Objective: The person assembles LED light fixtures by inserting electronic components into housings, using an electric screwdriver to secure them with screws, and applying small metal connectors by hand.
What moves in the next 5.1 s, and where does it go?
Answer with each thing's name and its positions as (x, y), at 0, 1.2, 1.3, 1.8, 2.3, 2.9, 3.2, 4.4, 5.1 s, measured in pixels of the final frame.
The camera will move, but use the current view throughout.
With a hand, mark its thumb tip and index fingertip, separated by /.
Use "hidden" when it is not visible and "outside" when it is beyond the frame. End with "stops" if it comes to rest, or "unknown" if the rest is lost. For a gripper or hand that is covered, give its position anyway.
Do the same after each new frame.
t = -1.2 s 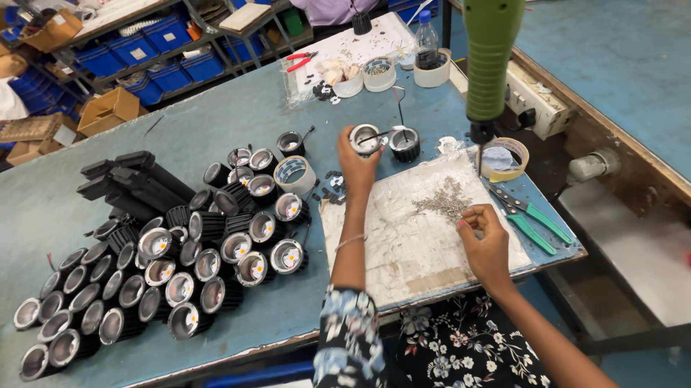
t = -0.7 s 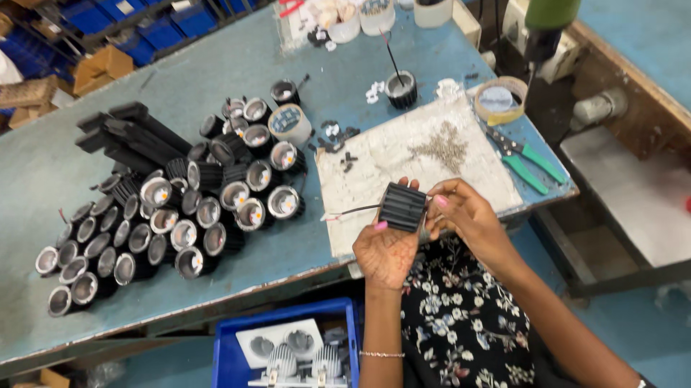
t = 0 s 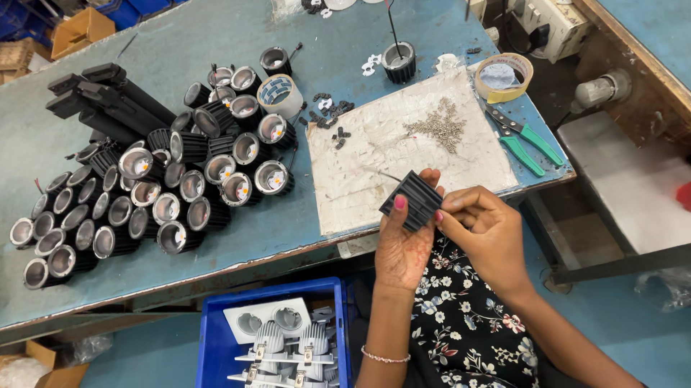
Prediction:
black finned LED housing: (411, 200) (370, 198) (370, 198) (399, 200) (458, 225) (466, 238) (469, 238) (470, 241) (439, 196)
white LED chip with black cable: (367, 170) (339, 175) (339, 176) (373, 174) (469, 215) (475, 233) (479, 232) (473, 243) (444, 192)
left hand: (397, 199)/(419, 174) (356, 195)/(370, 177) (356, 195)/(370, 177) (390, 201)/(402, 176) (468, 259)/(450, 197) (491, 266)/(456, 211) (487, 266)/(458, 206) (486, 269)/(471, 210) (452, 229)/(439, 171)
right hand: (441, 217)/(448, 208) (475, 214)/(500, 240) (466, 218)/(502, 240) (463, 224)/(466, 234) (476, 257)/(465, 237) (485, 253)/(476, 232) (518, 232)/(508, 218) (503, 253)/(473, 244) (448, 198)/(444, 189)

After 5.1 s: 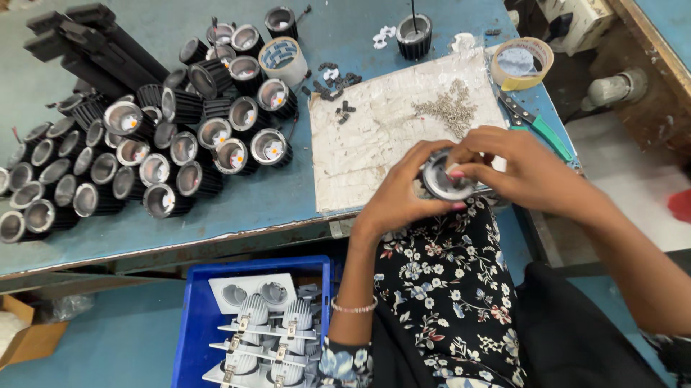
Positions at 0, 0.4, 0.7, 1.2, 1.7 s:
black finned LED housing: (447, 176) (431, 164) stops
white LED chip with black cable: (453, 170) (442, 149) (435, 151) stops
left hand: (456, 210)/(449, 149) (444, 184)/(432, 135) (433, 163)/(420, 137) (431, 165)/(425, 143) (433, 164)/(431, 153)
right hand: (458, 177)/(453, 167) (438, 154)/(443, 145) (445, 159)/(443, 152) stops

